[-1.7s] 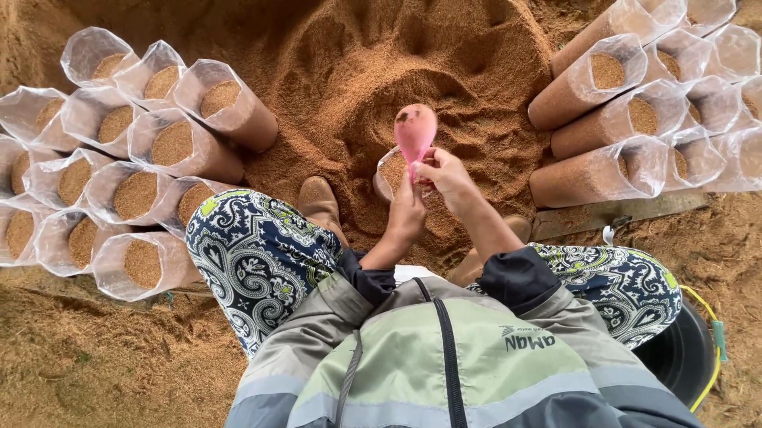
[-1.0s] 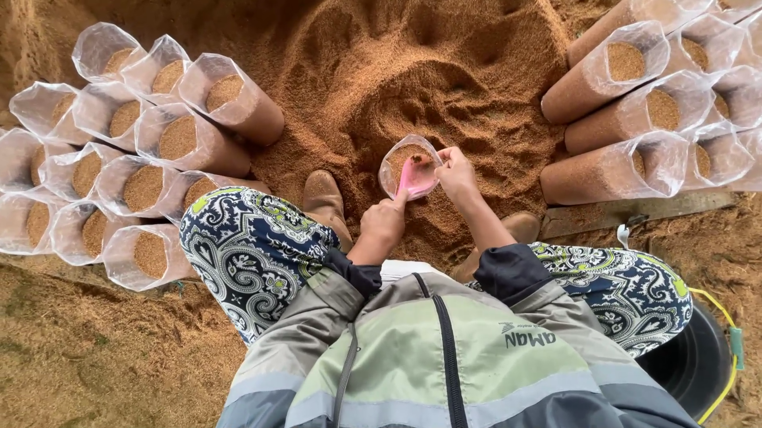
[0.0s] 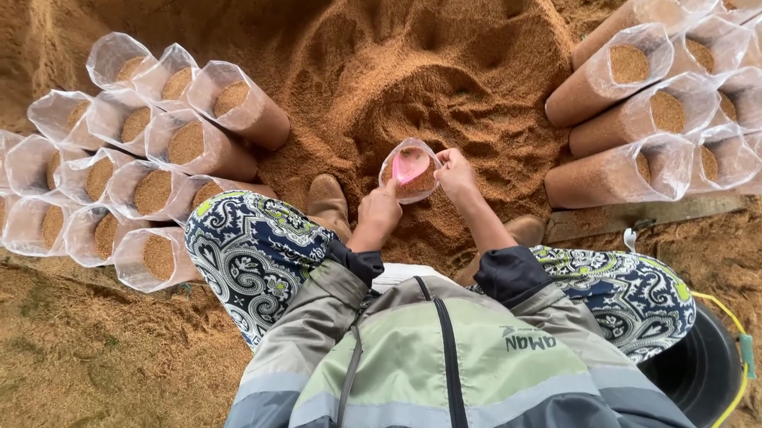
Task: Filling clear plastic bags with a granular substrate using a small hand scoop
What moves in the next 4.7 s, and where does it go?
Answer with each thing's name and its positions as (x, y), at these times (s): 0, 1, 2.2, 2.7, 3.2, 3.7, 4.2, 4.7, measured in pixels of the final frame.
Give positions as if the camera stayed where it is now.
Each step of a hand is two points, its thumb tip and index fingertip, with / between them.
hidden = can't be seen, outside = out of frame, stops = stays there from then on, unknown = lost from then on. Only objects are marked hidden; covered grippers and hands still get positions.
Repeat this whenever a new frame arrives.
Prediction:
pink plastic scoop: (408, 168) (411, 177) (410, 168) (416, 180) (412, 172) (417, 164) (421, 162) (424, 161)
left hand: (387, 198)/(400, 187) (390, 211)/(404, 197) (415, 207)/(400, 177) (386, 179)/(383, 152) (388, 174)/(387, 150) stops
right hand: (437, 176)/(435, 161) (437, 176)/(435, 162) (409, 191)/(417, 187) (430, 195)/(433, 183) (429, 182)/(425, 177) (436, 169)/(438, 177) (441, 169)/(445, 173) (442, 168)/(443, 169)

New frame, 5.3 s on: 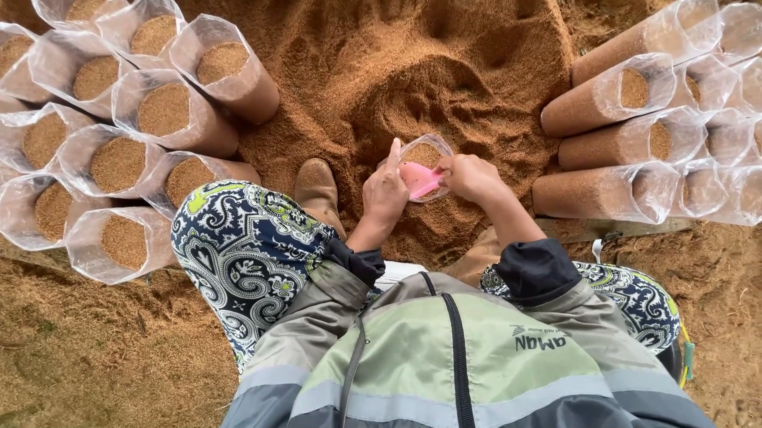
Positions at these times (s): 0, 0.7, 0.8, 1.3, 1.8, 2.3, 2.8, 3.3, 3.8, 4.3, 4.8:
pink plastic scoop: (419, 180) (429, 180) (429, 179) (424, 181) (421, 178) (417, 171) (416, 165) (419, 164) (426, 162) (425, 180) (432, 170)
clear plastic bag full of substrate: (424, 168) (425, 169) (425, 169) (422, 169) (422, 169) (423, 172) (425, 171) (424, 173) (425, 174) (423, 168) (407, 164)
left hand: (393, 168)/(394, 141) (393, 169)/(396, 143) (392, 168)/(397, 145) (393, 172)/(400, 146) (395, 171)/(402, 148) (393, 171)/(399, 146) (392, 174)/(396, 147) (394, 176)/(400, 148) (391, 176)/(396, 150) (401, 172)/(405, 148) (421, 204)/(426, 198)
right hand: (439, 180)/(437, 178) (456, 176)/(447, 172) (457, 172)/(447, 170) (448, 176)/(439, 174) (443, 182)/(439, 178) (436, 177)/(432, 172) (433, 170)/(432, 165) (437, 169)/(436, 167) (445, 171)/(443, 168) (447, 172)/(441, 168) (444, 159)/(437, 157)

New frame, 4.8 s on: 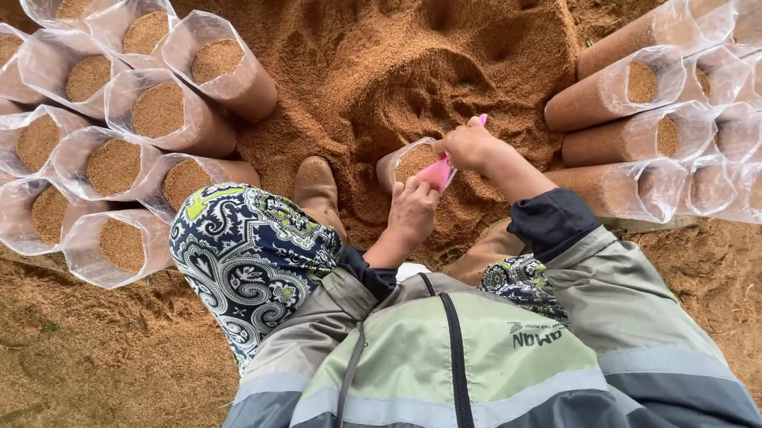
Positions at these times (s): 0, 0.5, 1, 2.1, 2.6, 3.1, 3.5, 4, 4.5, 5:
pink plastic scoop: (438, 172) (440, 168) (438, 145) (425, 178) (421, 175) (414, 174) (410, 184) (416, 192) (425, 145) (451, 83)
clear plastic bag full of substrate: (412, 166) (415, 167) (412, 182) (418, 175) (414, 177) (414, 177) (417, 179) (418, 180) (419, 182) (420, 163)
left hand: (426, 206)/(432, 200) (425, 206)/(430, 203) (461, 203)/(444, 175) (402, 217)/(411, 195) (402, 200)/(407, 197) (392, 201)/(400, 189) (385, 217)/(396, 201) (390, 226)/(402, 210) (389, 187)/(407, 164) (412, 129)/(424, 113)
right hand: (450, 161)/(443, 159) (451, 153)/(445, 154) (437, 177)/(444, 171) (450, 181)/(450, 168) (446, 182)/(445, 170) (446, 183)/(447, 171) (447, 182)/(448, 170) (448, 182)/(450, 169) (420, 222)/(408, 205) (421, 190)/(424, 198)

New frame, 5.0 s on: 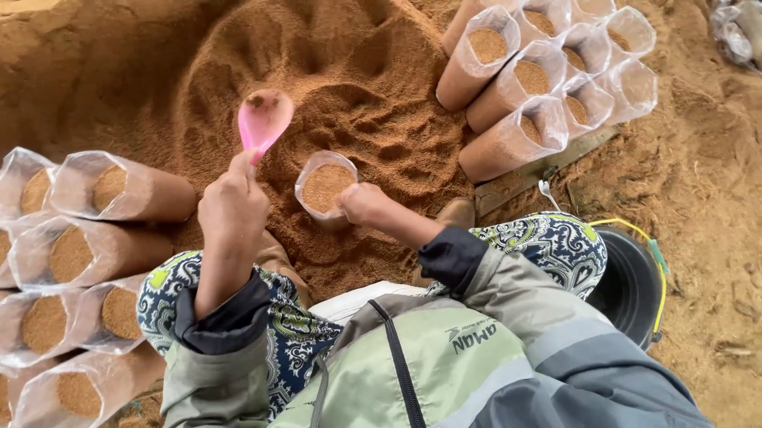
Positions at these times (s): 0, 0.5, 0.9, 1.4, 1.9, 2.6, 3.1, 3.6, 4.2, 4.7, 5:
pink plastic scoop: (263, 122) (266, 116) (275, 116) (270, 116) (283, 118) (259, 137) (271, 138) (284, 127) (271, 146) (346, 151) (369, 170)
clear plastic bag full of substrate: (326, 188) (395, 172) (455, 116) (478, 113) (471, 114) stops
clear plastic bag: hidden hidden hidden hidden hidden hidden hidden (687, 224) (376, 214) (365, 215) (331, 178)
left hand: (248, 174)/(258, 155) (249, 167)/(259, 150) (257, 169)/(262, 145) (252, 163)/(264, 147) (264, 164)/(266, 138) (236, 170)/(239, 149) (245, 171)/(244, 155) (255, 167)/(249, 145) (257, 190)/(250, 172) (321, 201)/(323, 178) (349, 219)/(347, 193)
right hand: (340, 211)/(348, 216) (426, 170)/(418, 180) (478, 105)/(484, 111) (512, 120)/(513, 124) (519, 102)/(499, 84) (605, 287)/(602, 280) (568, 309)/(570, 309) (738, 246)/(744, 244) (399, 206)/(397, 204) (392, 210)/(375, 208) (372, 207)/(358, 202)

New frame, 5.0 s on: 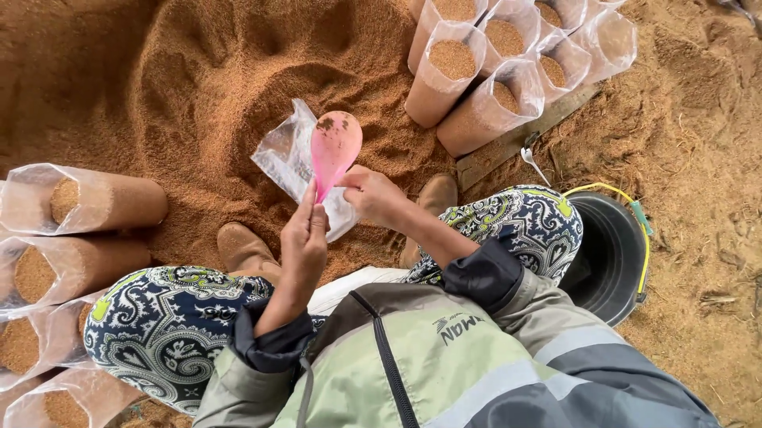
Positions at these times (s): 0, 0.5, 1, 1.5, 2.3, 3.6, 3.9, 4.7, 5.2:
pink plastic scoop: (335, 151) (359, 154) (336, 197) (350, 166) (329, 199) (351, 174) (350, 174) (370, 158) (339, 175)
clear plastic bag: (298, 164) (296, 155) (295, 185) (285, 200) (322, 212) (298, 241) (296, 240) (330, 220) (321, 212)
left hand: (319, 205)/(315, 177) (318, 213)/(311, 192) (241, 198)/(237, 186) (257, 211)/(246, 201) (279, 206)/(273, 203) (324, 221)/(330, 234) (332, 226)/(338, 235) (287, 195)/(292, 191) (304, 211)/(286, 178)
right hand: (346, 190)/(331, 186) (335, 187)/(333, 192) (349, 209)/(337, 202) (358, 182)/(348, 184) (351, 200)/(350, 200) (355, 206)/(360, 203) (356, 205)/(359, 201) (345, 170)/(351, 182) (359, 193)/(356, 179)

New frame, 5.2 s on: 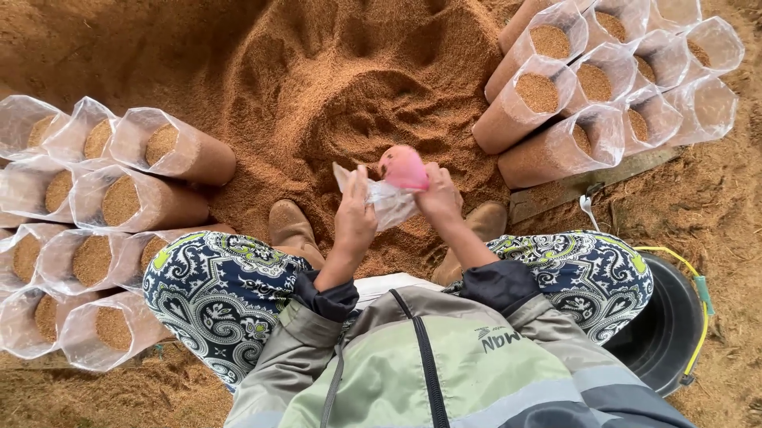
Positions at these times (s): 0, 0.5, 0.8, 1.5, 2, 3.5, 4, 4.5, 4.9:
pink plastic scoop: (405, 170) (401, 135) (372, 126) (384, 173) (379, 180) (402, 110) (370, 139) (316, 127) (391, 163)
clear plastic bag: (381, 200) (355, 183) (268, 142) (263, 128) (284, 134) (283, 129) (279, 132) stops
left hand: (369, 194)/(361, 159) (343, 204)/(362, 184) (282, 169)/(278, 134) (272, 134)/(271, 124) (288, 140)/(284, 130) (296, 138)/(288, 120) (294, 138)/(290, 120) (299, 140)/(287, 122) (300, 142)/(287, 125)
right hand: (419, 191)/(419, 177) (397, 175)/(404, 159) (376, 156)/(375, 145) (388, 182)/(389, 176) (375, 174)/(381, 171) (411, 127)/(407, 116) (386, 146)/(390, 140) (340, 139)/(331, 130) (399, 166)/(396, 164)

